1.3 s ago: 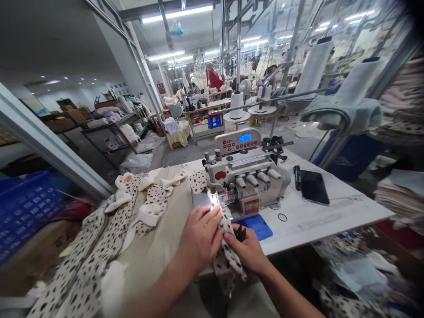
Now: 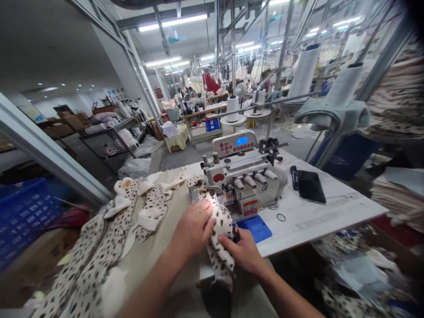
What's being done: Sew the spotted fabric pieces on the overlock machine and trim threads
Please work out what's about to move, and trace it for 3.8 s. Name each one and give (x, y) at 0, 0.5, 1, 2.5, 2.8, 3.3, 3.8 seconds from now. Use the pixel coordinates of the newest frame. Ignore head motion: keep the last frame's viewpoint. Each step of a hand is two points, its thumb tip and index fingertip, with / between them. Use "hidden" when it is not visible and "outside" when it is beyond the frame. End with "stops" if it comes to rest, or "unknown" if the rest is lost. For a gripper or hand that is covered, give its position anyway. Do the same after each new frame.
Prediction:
cream fabric piece with black spots: (221, 230) (216, 214) (213, 208) (212, 208) stops
black thread snips: (237, 235) (237, 233) (240, 233) (244, 231) stops
left hand: (212, 219)/(217, 211) (217, 230)/(223, 226) (220, 227)/(225, 221) (228, 233)/(232, 225) stops
right hand: (219, 236)/(218, 237) (221, 235)/(220, 237) (224, 234)/(224, 237) (230, 228)/(226, 234) stops

